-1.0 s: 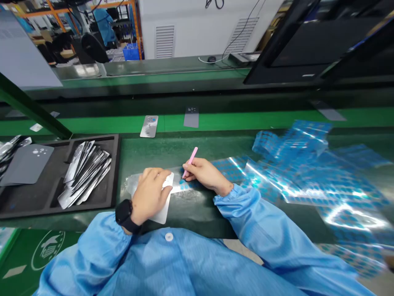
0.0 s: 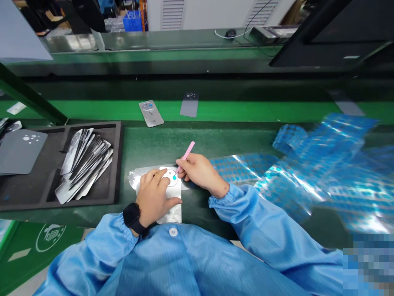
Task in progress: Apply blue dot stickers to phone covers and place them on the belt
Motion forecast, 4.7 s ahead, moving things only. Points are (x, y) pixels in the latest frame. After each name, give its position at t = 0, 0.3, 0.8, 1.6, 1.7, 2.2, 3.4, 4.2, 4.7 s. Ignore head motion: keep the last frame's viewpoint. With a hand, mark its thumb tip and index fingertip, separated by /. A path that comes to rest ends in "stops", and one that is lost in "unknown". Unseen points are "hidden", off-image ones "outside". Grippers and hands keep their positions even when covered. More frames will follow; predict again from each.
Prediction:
pink tweezers: (185, 156) (187, 156) (186, 157) (189, 156) (193, 154) (174, 165) (232, 102) (170, 93) (183, 113)
silver-grey phone cover: (171, 197) (170, 197) (171, 197) (170, 197) (170, 196) (170, 196) (162, 81) (162, 81) (143, 92)
silver-grey phone cover: (189, 104) (189, 104) (189, 104) (189, 104) (189, 104) (189, 104) (146, 89) (166, 170) (170, 164)
left hand: (178, 201)/(170, 185) (179, 202)/(170, 186) (178, 202)/(170, 186) (178, 200)/(175, 180) (178, 200)/(174, 180) (177, 200)/(174, 180) (150, 107)/(145, 103) (156, 179)/(161, 179) (160, 181)/(164, 180)
right hand: (175, 161)/(178, 169) (176, 161)/(178, 168) (176, 162)/(178, 170) (178, 161)/(179, 166) (182, 158)/(183, 164) (180, 170)/(174, 171) (216, 116)/(212, 119) (172, 104)/(172, 109) (152, 94)/(149, 94)

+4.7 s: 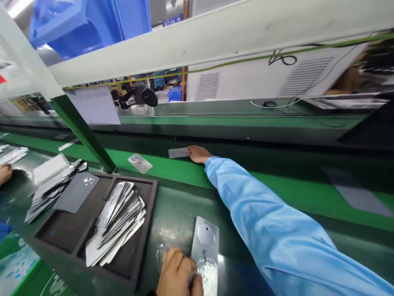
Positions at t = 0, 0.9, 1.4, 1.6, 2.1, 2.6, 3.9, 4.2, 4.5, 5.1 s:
pink tweezers: (223, 188) (270, 263) (246, 254) (248, 255) (246, 255) (246, 256) (232, 246) (232, 246) (246, 246) (215, 252)
silver-grey phone cover: (179, 152) (115, 162) stops
silver-grey phone cover: (206, 255) (200, 283) (213, 293) (213, 292) outside outside outside outside outside outside
blue dot sticker: hidden hidden hidden hidden (229, 280) (226, 289) (217, 273) (218, 274) (218, 266) (216, 253)
left hand: (189, 275)/(195, 275) (183, 276)/(183, 270) (191, 281)/(192, 263) (200, 271)/(196, 244) (199, 280)/(200, 253) (208, 290)/(204, 259) (208, 291)/(209, 268) (206, 288)/(213, 279) (206, 288)/(215, 279) (209, 288)/(216, 281)
right hand: (188, 155)/(185, 154) (241, 253)/(247, 258) (229, 258)/(234, 264) (230, 257)/(232, 263) (229, 260)/(232, 268) (223, 255)/(231, 268) (217, 249)/(221, 259) (217, 250)/(220, 258) (225, 244)/(229, 252) (222, 270)/(216, 266)

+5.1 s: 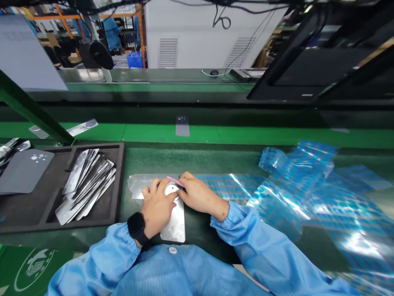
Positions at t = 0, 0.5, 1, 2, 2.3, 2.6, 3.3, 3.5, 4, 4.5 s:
pink tweezers: (175, 182) (169, 160) (178, 160) (197, 160) (195, 160) (195, 160) (194, 161) (196, 160) (187, 170) (187, 170)
silver-grey phone cover: (173, 214) (166, 197) (130, 129) stops
silver-grey phone cover: (182, 126) (182, 126) (179, 145) (172, 201) (173, 206) stops
blue dot sticker: hidden hidden hidden hidden hidden hidden (184, 177) (185, 178) (179, 189) (178, 189)
left hand: (172, 203)/(177, 198) (166, 190)/(164, 182) (153, 182)/(154, 175) (168, 190)/(167, 173) (171, 195)/(172, 182) (171, 196)/(174, 184) stops
right hand: (180, 190)/(177, 190) (168, 170)/(168, 167) unknown

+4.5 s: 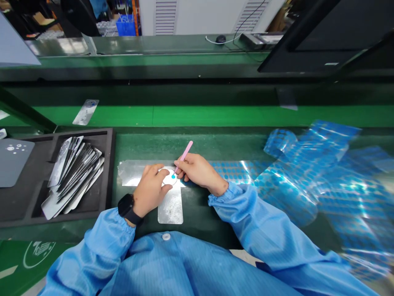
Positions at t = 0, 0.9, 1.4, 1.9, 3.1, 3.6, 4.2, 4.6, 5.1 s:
pink tweezers: (183, 156) (183, 157) (188, 155) (170, 163) (196, 143) (199, 151) (185, 116) (194, 151) (191, 152)
silver-grey phone cover: (170, 196) (171, 195) (174, 196) (169, 200) (161, 118) stops
silver-grey phone cover: hidden hidden hidden hidden (65, 158) (46, 161) (155, 186) (167, 193) (168, 196)
left hand: (168, 185)/(169, 174) (167, 185)/(172, 179) (167, 186)/(172, 179) (167, 185)/(170, 179) (64, 158)/(51, 158) (42, 157)/(36, 153) (148, 186)/(152, 176) (160, 195)/(162, 183) (166, 188)/(165, 173)
right hand: (174, 162)/(175, 170) (174, 164)/(175, 169) (178, 160)/(181, 165) (175, 172)/(171, 170) (186, 155)/(188, 157) (189, 150)/(188, 158) (177, 114)/(177, 126) (182, 156)/(184, 159) (182, 156)/(185, 159)

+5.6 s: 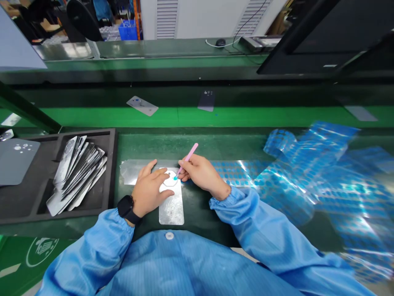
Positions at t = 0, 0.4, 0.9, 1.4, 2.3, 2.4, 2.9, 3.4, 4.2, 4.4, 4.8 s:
pink tweezers: (187, 159) (186, 158) (186, 158) (190, 156) (168, 137) (162, 105) (159, 100) (156, 109) (176, 150) (206, 154) (193, 156)
silver-grey phone cover: (171, 197) (170, 197) (171, 196) (174, 195) (156, 175) (143, 134) (104, 108) stops
silver-grey phone cover: (206, 100) (206, 100) (206, 100) (206, 100) (206, 100) (206, 100) (159, 94) (154, 99) (141, 160) (155, 180) (171, 196)
blue dot sticker: (175, 178) (174, 178) (174, 177) (171, 169) (166, 154) (166, 154) hidden hidden hidden hidden hidden
left hand: (170, 192)/(170, 178) (171, 193)/(170, 180) (170, 192)/(172, 180) (168, 191)/(174, 182) (164, 176)/(160, 167) (156, 171)/(153, 163) (151, 168)/(151, 161) (148, 167)/(149, 163) (145, 155)/(133, 148) (158, 171)/(140, 145) (165, 189)/(163, 166)
right hand: (175, 163)/(180, 167) (175, 163)/(179, 168) (174, 164)/(178, 168) (178, 159)/(181, 162) (164, 148)/(163, 146) (158, 119)/(158, 117) (159, 112)/(162, 107) (155, 116)/(160, 112) (170, 163)/(171, 167) (190, 157)/(187, 163) (179, 162)/(184, 165)

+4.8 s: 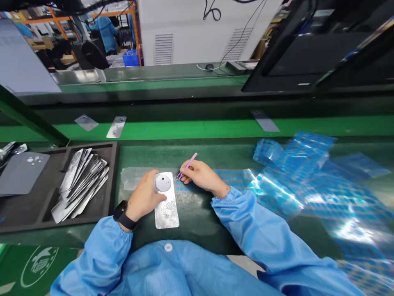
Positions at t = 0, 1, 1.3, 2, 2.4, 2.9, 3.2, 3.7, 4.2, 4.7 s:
pink tweezers: (187, 165) (186, 165) (178, 166) (178, 166) (178, 165) (178, 166) (177, 166) (177, 166) (186, 161) (170, 172)
left hand: (163, 197)/(161, 174) (163, 200)/(166, 180) (164, 200)/(166, 182) (165, 200)/(165, 181) (164, 200)/(166, 182) (164, 200)/(166, 181) (164, 200)/(166, 181) (163, 200)/(169, 189) stops
right hand: (175, 170)/(180, 173) (173, 167)/(179, 174) (169, 171)/(172, 177) (170, 170)/(172, 177) (171, 171)/(172, 177) (170, 171)/(172, 177) (170, 172)/(172, 177) (170, 172)/(172, 177) (178, 165)/(178, 170) (173, 183)/(169, 180)

